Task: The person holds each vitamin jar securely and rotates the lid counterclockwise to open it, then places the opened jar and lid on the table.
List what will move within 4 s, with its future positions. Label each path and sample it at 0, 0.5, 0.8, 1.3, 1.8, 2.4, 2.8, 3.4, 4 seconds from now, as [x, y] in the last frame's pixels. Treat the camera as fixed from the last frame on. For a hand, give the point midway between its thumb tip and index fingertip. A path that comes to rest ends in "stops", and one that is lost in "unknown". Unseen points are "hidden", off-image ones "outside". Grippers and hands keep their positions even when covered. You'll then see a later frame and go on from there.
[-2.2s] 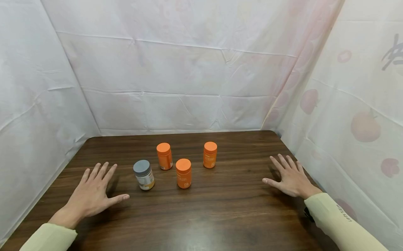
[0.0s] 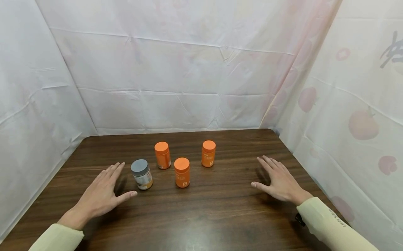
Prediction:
left hand: [126, 178] [130, 176] [134, 176] [136, 174] [139, 175] [142, 174] [142, 176] [143, 177] [147, 180]
right hand: [256, 172] [253, 174] [251, 175] [247, 177] [246, 178] unknown

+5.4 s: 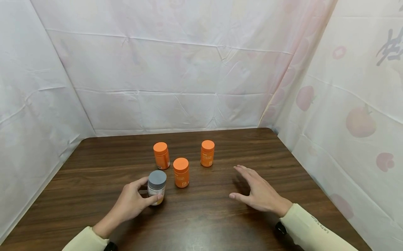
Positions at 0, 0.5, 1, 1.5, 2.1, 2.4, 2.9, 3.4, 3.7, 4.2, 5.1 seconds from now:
gray vitamin jar with white label: [156, 192] [161, 195] [166, 197] [170, 198] [175, 199] [178, 198] [183, 199] [186, 200] [188, 200] [191, 201] [192, 201]
gray jar lid: [157, 178] [164, 183] [170, 185] [175, 186] [180, 187] [184, 187] [189, 189] [194, 190] [196, 192] [200, 193] [202, 194]
left hand: [157, 188] [163, 193] [169, 196] [173, 197] [178, 198] [181, 198] [186, 199] [190, 202] [192, 204] [195, 206] [197, 207]
right hand: [232, 181] [230, 182] [228, 182] [226, 183] [222, 184] [219, 185] [213, 187] [208, 189] [206, 191] [202, 194] [197, 195]

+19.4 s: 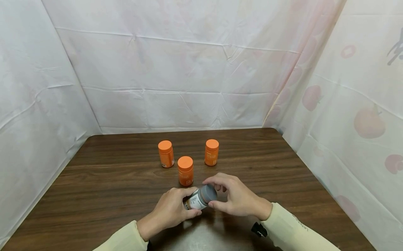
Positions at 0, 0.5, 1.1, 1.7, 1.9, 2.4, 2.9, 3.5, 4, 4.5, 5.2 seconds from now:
gray jar lid: [208, 194] [208, 194] [208, 192] [207, 192] [208, 193] [208, 194] [208, 193] [209, 192] [211, 192] [214, 192] [218, 190]
right hand: [205, 195] [204, 195] [206, 193] [204, 196] [204, 196] [205, 197] [204, 195] [206, 197] [208, 196] [212, 197] [217, 194]

